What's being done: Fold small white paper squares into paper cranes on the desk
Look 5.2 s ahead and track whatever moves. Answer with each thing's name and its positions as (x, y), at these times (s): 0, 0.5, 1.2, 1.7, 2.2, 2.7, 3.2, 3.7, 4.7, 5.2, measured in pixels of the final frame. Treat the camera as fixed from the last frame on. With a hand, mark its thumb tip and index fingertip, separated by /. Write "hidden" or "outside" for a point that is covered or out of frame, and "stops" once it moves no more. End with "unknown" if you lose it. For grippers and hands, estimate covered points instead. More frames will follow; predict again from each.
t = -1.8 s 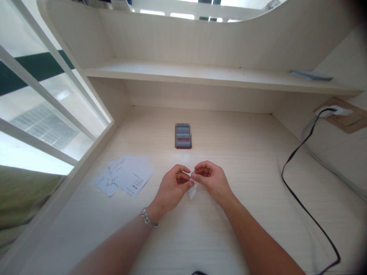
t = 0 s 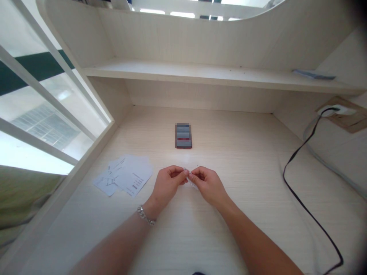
small white paper crane: (188, 176) (188, 177) (190, 182) (187, 173) (193, 177) (189, 169) (190, 175) stops
left hand: (190, 172)/(189, 175) (189, 172)/(187, 173) (189, 172)/(187, 176) (181, 167)/(172, 160) (193, 179)/(193, 175) (188, 173)/(184, 169) (190, 176)/(188, 174) (189, 177)/(189, 176) (190, 178)/(187, 173) (190, 178)/(184, 173)
right hand: (190, 175)/(189, 178) (189, 174)/(189, 177) (189, 176)/(189, 183) (189, 179)/(188, 178) (196, 171)/(197, 166) (190, 174)/(194, 172) (191, 177)/(191, 172) (192, 179)/(191, 174) (192, 178)/(196, 175) (190, 178)/(197, 175)

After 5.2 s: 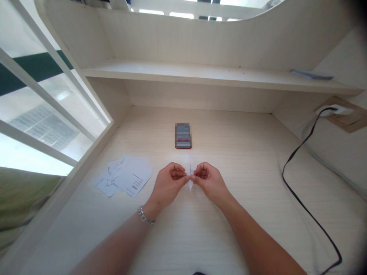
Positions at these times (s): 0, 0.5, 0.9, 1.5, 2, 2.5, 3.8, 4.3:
small white paper crane: (190, 176) (190, 176) (188, 173) (189, 173) (188, 169) (188, 170) (189, 175) (189, 177)
left hand: (190, 178)/(184, 172) (189, 176)/(181, 169) (188, 174)/(179, 169) (188, 175)/(180, 169) (187, 172)/(179, 165) (189, 173)/(187, 169) (188, 176)/(189, 171) (189, 176)/(188, 173)
right hand: (190, 178)/(197, 174) (192, 175)/(197, 171) (191, 174)/(194, 168) (190, 174)/(193, 169) (190, 174)/(193, 168) (193, 173)/(193, 173) stops

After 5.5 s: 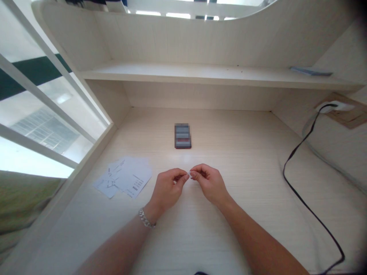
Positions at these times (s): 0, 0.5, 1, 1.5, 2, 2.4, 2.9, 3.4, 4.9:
small white paper crane: (190, 175) (188, 173) (186, 171) (187, 167) (188, 167) (187, 166) (187, 168) (189, 170) (190, 180)
left hand: (189, 177)/(191, 179) (186, 175)/(189, 178) (187, 175)/(182, 169) (189, 175)/(188, 170) (188, 174)/(188, 170) (188, 174)/(187, 169) (186, 171)/(184, 166) (187, 174)/(187, 167) (193, 177)/(193, 178)
right hand: (192, 173)/(190, 174) (190, 174)/(189, 175) (191, 177)/(188, 173) (191, 174)/(188, 170) (190, 174)/(188, 168) (191, 173)/(187, 170) (192, 172)/(191, 164) (189, 175)/(188, 169) (192, 176)/(189, 175)

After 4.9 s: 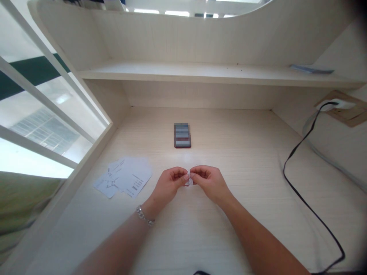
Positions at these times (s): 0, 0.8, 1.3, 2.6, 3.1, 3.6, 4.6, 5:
left hand: (192, 177)/(192, 178) (193, 181)/(192, 183) (193, 179)/(193, 183) (189, 174)/(189, 177) (189, 173)/(190, 175) (186, 171)/(190, 174) (189, 175)/(190, 175) (191, 180)/(192, 181)
right hand: (191, 175)/(188, 174) (192, 179)/(190, 180) (190, 179)/(190, 180) (188, 180)/(192, 174) (188, 181)/(195, 178) (190, 176)/(190, 174) (191, 177)/(190, 171) (190, 183)/(193, 180)

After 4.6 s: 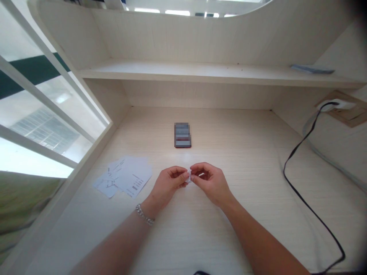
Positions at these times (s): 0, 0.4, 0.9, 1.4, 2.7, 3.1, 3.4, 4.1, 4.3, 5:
left hand: (189, 175)/(190, 175) (192, 180)/(192, 181) (190, 178)/(191, 180) (189, 176)/(190, 179) (190, 178)/(190, 176) (188, 176)/(188, 172) (187, 174)/(184, 166) (187, 174)/(182, 166) (188, 174)/(182, 166) (187, 172)/(179, 167)
right hand: (192, 176)/(191, 170) (191, 183)/(193, 180) (190, 181)/(191, 178) (190, 180)/(192, 178) (193, 179)/(190, 181) (193, 176)/(189, 178) (193, 177)/(186, 175) (190, 174)/(190, 176) stops

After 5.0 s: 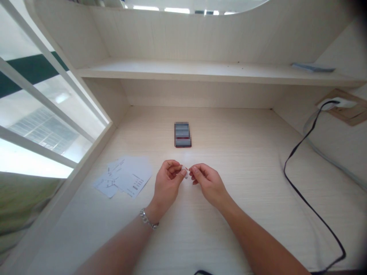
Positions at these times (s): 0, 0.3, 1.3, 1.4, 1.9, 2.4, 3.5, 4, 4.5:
left hand: (187, 171)/(179, 166) (188, 174)/(181, 162) (189, 174)/(186, 170) (189, 174)/(188, 170) (189, 173)/(189, 171) (192, 176)/(189, 174) (185, 170)/(186, 172) (188, 174)/(189, 176) (187, 173)/(188, 179)

